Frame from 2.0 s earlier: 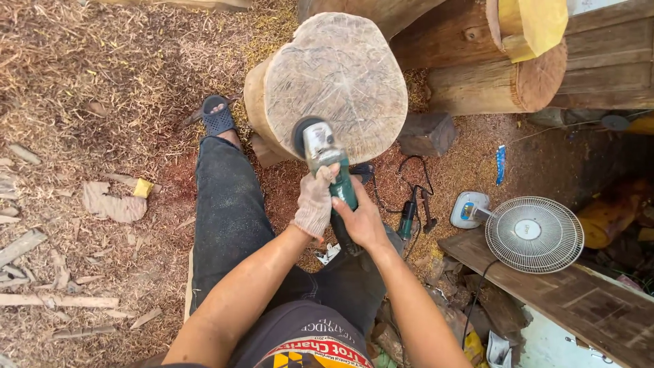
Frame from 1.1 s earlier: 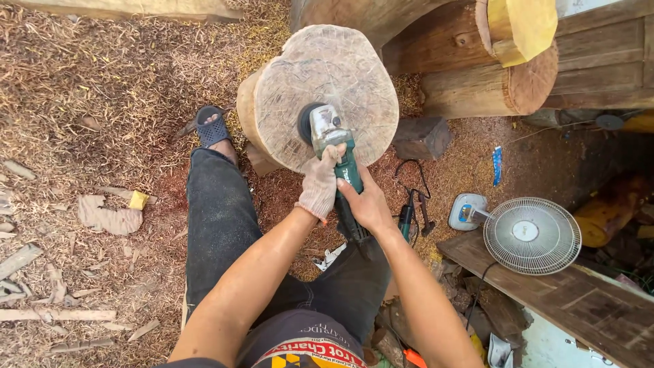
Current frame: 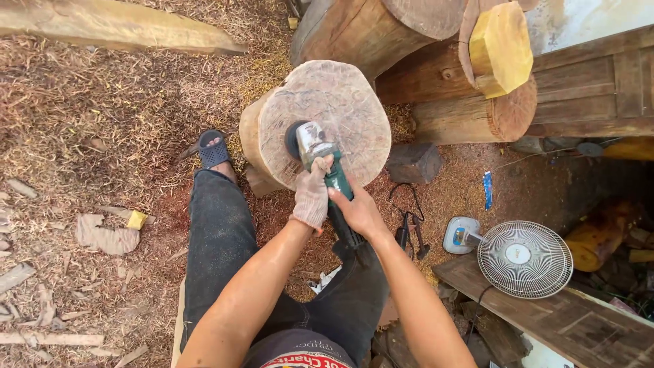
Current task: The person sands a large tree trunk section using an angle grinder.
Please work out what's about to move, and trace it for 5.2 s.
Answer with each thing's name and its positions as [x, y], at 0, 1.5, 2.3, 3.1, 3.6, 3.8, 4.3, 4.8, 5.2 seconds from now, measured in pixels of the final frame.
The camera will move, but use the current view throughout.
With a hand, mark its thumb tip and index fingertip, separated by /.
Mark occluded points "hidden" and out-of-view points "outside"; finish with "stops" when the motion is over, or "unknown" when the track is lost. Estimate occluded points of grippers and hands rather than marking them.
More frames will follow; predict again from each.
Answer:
green angle grinder with silver head: [333, 179] [323, 172] [313, 173] [312, 169] [321, 165] [311, 171] [341, 157] [336, 165] [333, 194]
left hand: [325, 157]/[328, 167] [313, 149]/[317, 157] [302, 154]/[305, 157] [303, 150]/[305, 147] [311, 143]/[313, 143] [297, 149]/[304, 148] [342, 129]/[340, 143] [332, 136]/[336, 148] [341, 167]/[340, 176]
right hand: [330, 191]/[343, 171] [319, 184]/[333, 160] [312, 188]/[325, 162] [309, 184]/[325, 160] [316, 177]/[331, 158] [309, 184]/[323, 161] [338, 162]/[342, 157] [333, 172]/[339, 163] [328, 201]/[337, 190]

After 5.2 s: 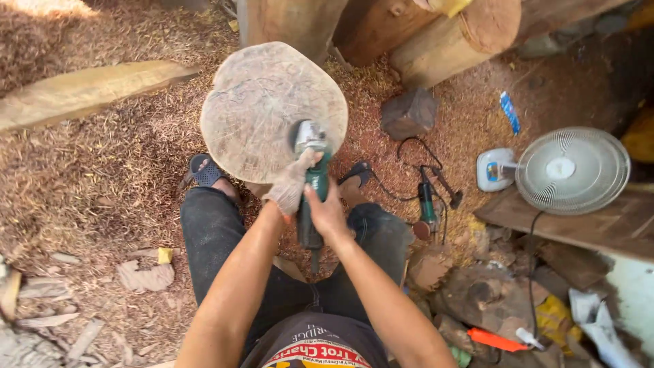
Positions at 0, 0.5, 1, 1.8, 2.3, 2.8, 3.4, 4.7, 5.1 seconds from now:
green angle grinder with silver head: [315, 180] [251, 199] [283, 188] [312, 196] [319, 191] [301, 181] [290, 177] [351, 179] [353, 178]
left hand: [316, 151]/[321, 160] [234, 169]/[241, 170] [269, 160]/[266, 160] [295, 171]/[297, 170] [300, 164]/[309, 167] [294, 152]/[293, 153] [281, 148]/[282, 149] [344, 156]/[351, 169] [347, 154]/[353, 168]
right hand: [308, 187]/[319, 175] [250, 218]/[264, 192] [285, 203]/[294, 184] [319, 211]/[324, 189] [324, 201]/[329, 184] [303, 191]/[309, 176] [293, 187]/[301, 174] [350, 188]/[362, 170] [351, 187]/[362, 170]

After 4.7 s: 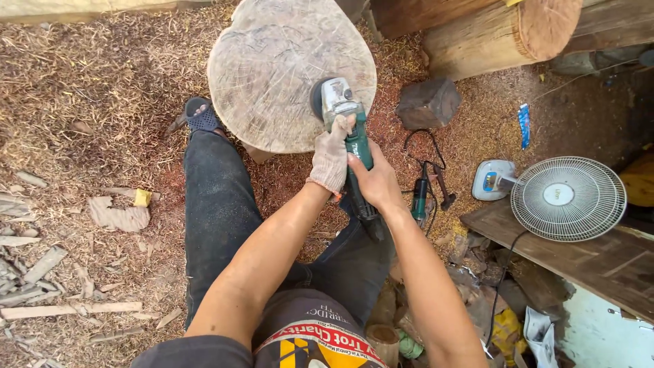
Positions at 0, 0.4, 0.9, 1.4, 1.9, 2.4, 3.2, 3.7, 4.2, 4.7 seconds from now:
green angle grinder with silver head: [354, 145] [355, 145] [353, 141] [362, 143] [351, 140] [349, 128] [372, 132] [378, 115] [377, 109] [367, 102]
left hand: [350, 117]/[354, 134] [353, 116]/[356, 133] [354, 116]/[353, 134] [359, 113]/[361, 125] [346, 111]/[350, 127] [344, 101]/[346, 118] [372, 102]/[373, 118] [377, 87]/[375, 109] [377, 77]/[374, 102] [370, 71]/[362, 87]
right hand: [351, 156]/[367, 137] [353, 154]/[367, 137] [350, 151]/[363, 134] [356, 151]/[371, 137] [346, 152]/[364, 133] [342, 138]/[359, 122] [366, 138]/[376, 130] [375, 119]/[381, 114] [372, 114]/[380, 110] [363, 106]/[370, 102]

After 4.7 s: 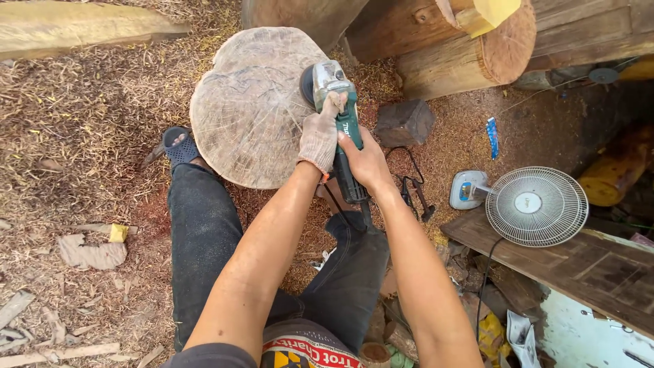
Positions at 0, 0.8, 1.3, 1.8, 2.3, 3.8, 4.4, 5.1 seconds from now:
green angle grinder with silver head: [344, 127] [355, 139] [357, 145] [357, 141] [343, 140] [308, 114] [261, 99] [310, 96]
left hand: [346, 97]/[338, 109] [355, 109]/[350, 133] [362, 120]/[354, 130] [355, 109]/[352, 126] [343, 112]/[341, 134] [306, 90]/[307, 77] [242, 60]/[257, 85] [304, 55]/[308, 84]
right hand: [341, 133]/[347, 127] [352, 146]/[360, 137] [353, 153]/[359, 146] [353, 147]/[360, 140] [342, 151]/[351, 140] [302, 120]/[312, 113] [251, 107]/[270, 99] [304, 102]/[307, 102]

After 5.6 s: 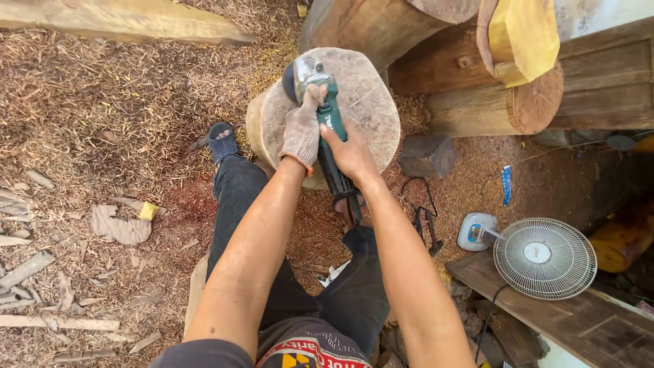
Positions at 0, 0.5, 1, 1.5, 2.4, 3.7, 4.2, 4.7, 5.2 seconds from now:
green angle grinder with silver head: [328, 122] [327, 122] [319, 155] [385, 200] [343, 152] [374, 156] [376, 157] [368, 162] [336, 148]
left hand: [317, 85]/[324, 107] [320, 88]/[326, 112] [311, 124]/[320, 137] [396, 169]/[400, 177] [347, 112]/[347, 117] [390, 122]/[385, 122] [389, 123]/[383, 124] [380, 128]/[374, 127] [344, 104]/[340, 98]
right hand: [324, 126]/[333, 127] [324, 128]/[334, 124] [319, 168]/[333, 151] [381, 206]/[385, 198] [352, 161]/[351, 160] [380, 165]/[378, 164] [382, 166]/[377, 165] [378, 170]/[369, 170] [346, 160]/[357, 145]

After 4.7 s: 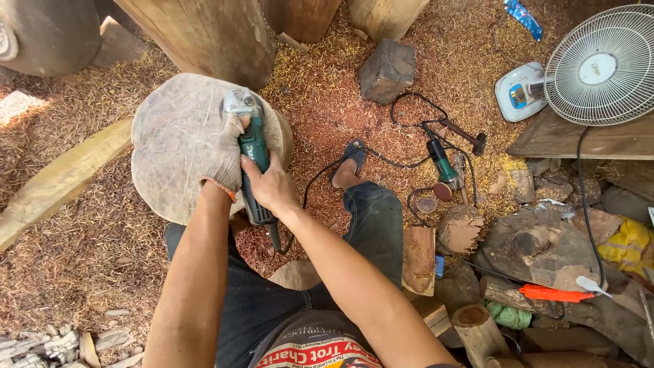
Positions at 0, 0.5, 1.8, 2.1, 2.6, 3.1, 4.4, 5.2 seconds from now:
green angle grinder with silver head: [252, 149] [210, 158] [226, 137] [234, 139] [223, 142] [229, 138] [218, 155] [228, 166]
left hand: [245, 115]/[248, 115] [187, 122]/[191, 116] [211, 101]/[221, 102] [219, 102]/[226, 101] [204, 105]/[214, 105] [214, 101]/[216, 97] [192, 121]/[197, 115] [199, 141]/[216, 134]
right hand: [244, 156]/[264, 155] [205, 166]/[234, 142] [223, 147]/[239, 131] [228, 148]/[243, 135] [218, 150]/[237, 134] [221, 146]/[240, 133] [213, 162]/[233, 141] [224, 178]/[238, 159]

